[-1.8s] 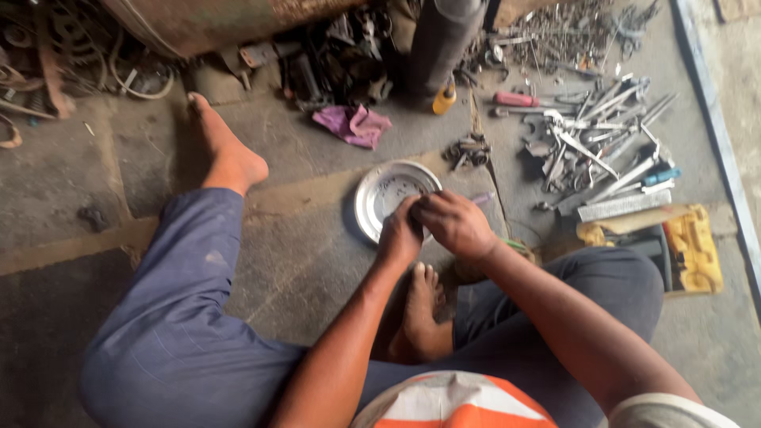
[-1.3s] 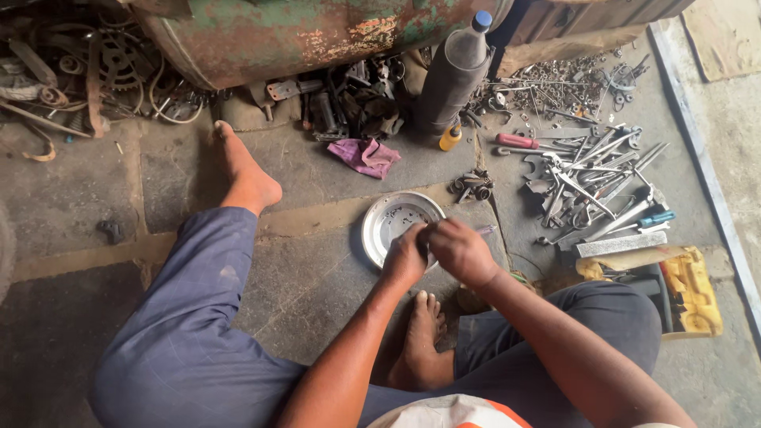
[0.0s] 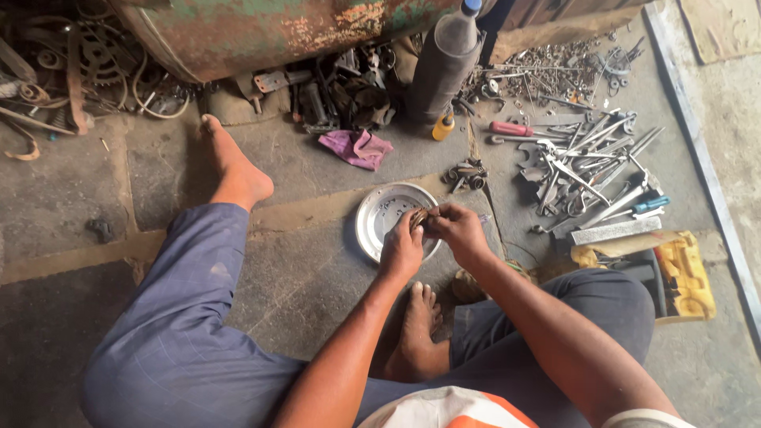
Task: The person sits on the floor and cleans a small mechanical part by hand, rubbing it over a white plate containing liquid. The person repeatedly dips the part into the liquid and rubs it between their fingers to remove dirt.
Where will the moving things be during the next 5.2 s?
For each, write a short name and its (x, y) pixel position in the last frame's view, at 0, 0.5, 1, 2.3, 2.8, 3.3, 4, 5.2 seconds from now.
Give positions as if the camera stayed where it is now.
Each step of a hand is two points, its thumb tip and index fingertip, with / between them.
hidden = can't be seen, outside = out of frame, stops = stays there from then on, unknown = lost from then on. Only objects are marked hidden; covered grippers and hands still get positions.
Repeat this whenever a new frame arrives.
right hand: (428, 216)/(426, 211) (428, 214)/(428, 210) (426, 219)/(425, 208) (431, 237)/(419, 229) (428, 221)/(422, 215) (430, 219)/(425, 211) (435, 211)/(425, 204) (430, 207)/(433, 201)

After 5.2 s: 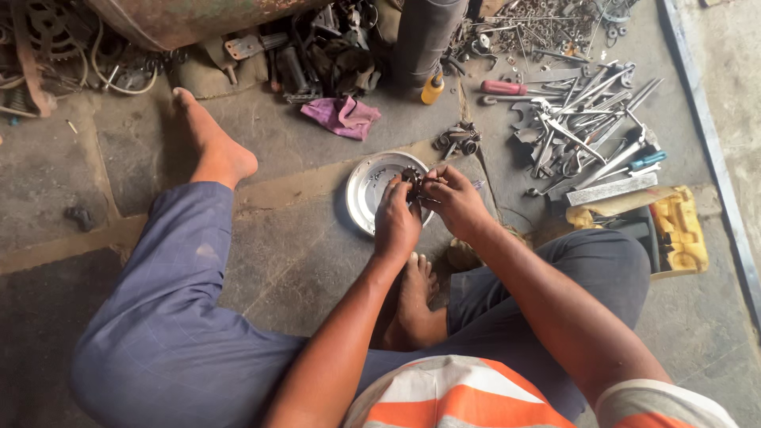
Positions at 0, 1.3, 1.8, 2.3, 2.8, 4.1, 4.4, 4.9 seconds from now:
left hand: (415, 196)/(410, 181) (414, 188)/(412, 165) (415, 191)/(416, 165) (417, 190)/(416, 166) (413, 192)/(416, 168) stops
right hand: (428, 179)/(431, 173) (442, 174)/(437, 165) (435, 176)/(431, 169) (430, 181)/(423, 176) (427, 210)/(416, 198) (425, 185)/(421, 175) (428, 184)/(425, 178) (431, 184)/(427, 177)

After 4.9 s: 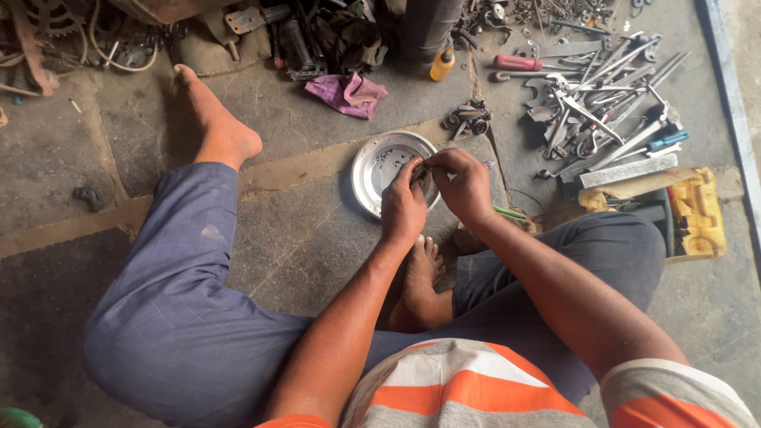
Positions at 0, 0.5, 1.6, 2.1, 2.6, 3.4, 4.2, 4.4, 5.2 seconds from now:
right hand: (436, 169)/(432, 161) (431, 187)/(422, 181) (438, 167)/(433, 159) (436, 166)/(434, 160) (437, 180)/(432, 177) (433, 169)/(433, 168) (433, 170)/(429, 164) (427, 183)/(419, 178) (432, 188)/(422, 180)

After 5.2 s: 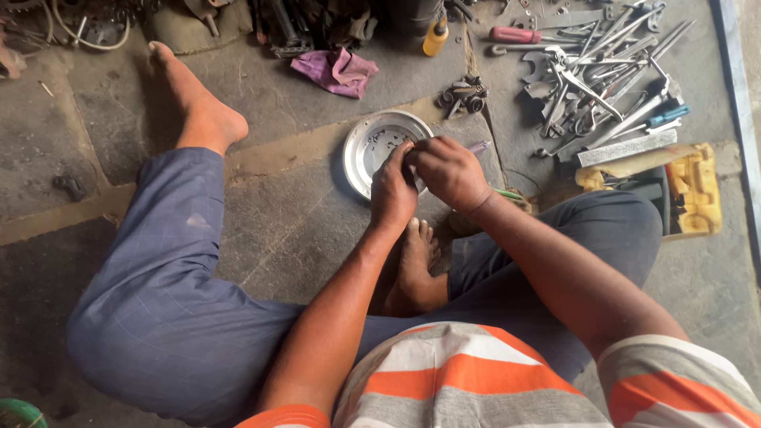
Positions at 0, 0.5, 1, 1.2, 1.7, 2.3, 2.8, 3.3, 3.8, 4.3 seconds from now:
left hand: (407, 164)/(409, 142) (409, 158)/(410, 141) (411, 166)/(405, 147) (412, 166)/(409, 142) (412, 160)/(405, 139) (415, 162)/(410, 144) (414, 171)/(411, 159) (401, 159)/(396, 144) (412, 162)/(410, 145) (412, 168)/(413, 149)
right hand: (424, 171)/(414, 163) (421, 176)/(411, 164) (426, 150)/(425, 141) (429, 147)/(423, 139) (428, 146)/(426, 143) (430, 148)/(429, 142) (423, 176)/(411, 174) (444, 147)/(443, 131) (430, 159)/(431, 141) (428, 169)/(421, 155)

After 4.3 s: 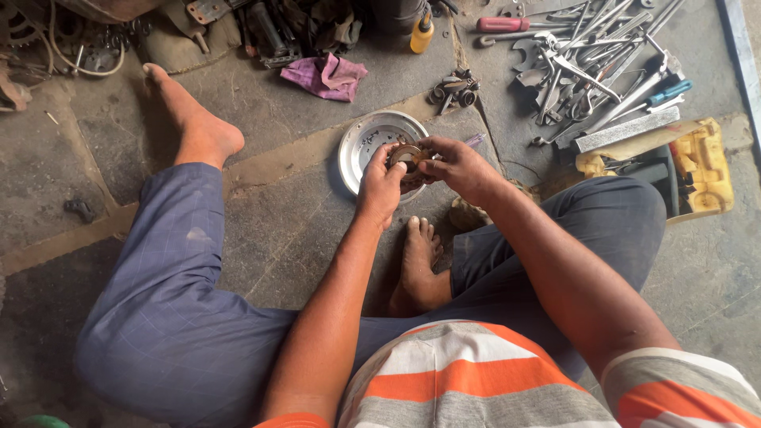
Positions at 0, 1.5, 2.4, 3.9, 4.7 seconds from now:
left hand: (403, 164)/(404, 145) (405, 156)/(408, 149) (408, 172)/(410, 160) (411, 171)/(410, 156) (400, 158)/(395, 143)
right hand: (418, 164)/(411, 150) (418, 154)/(409, 147) (416, 153)/(418, 154) (413, 154)/(416, 157) (440, 134)/(432, 128)

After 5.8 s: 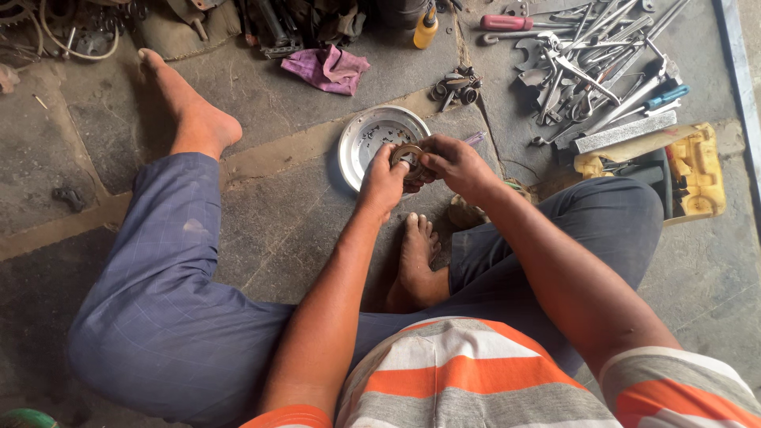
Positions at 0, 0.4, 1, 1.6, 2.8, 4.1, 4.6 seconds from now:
small round metal sprocket: (409, 162) (408, 153) (408, 158) (416, 165) (417, 170) (417, 176) (417, 168)
left hand: (408, 160)/(407, 146) (406, 157)/(399, 139) (406, 158)/(408, 152) (413, 163)/(412, 156) (410, 170)/(415, 155) stops
right hand: (418, 153)/(413, 149) (425, 148)/(419, 142) (423, 155)/(416, 149) (424, 144)/(430, 158) (413, 155)/(425, 153) (414, 166)/(425, 169) (416, 159)/(427, 162)

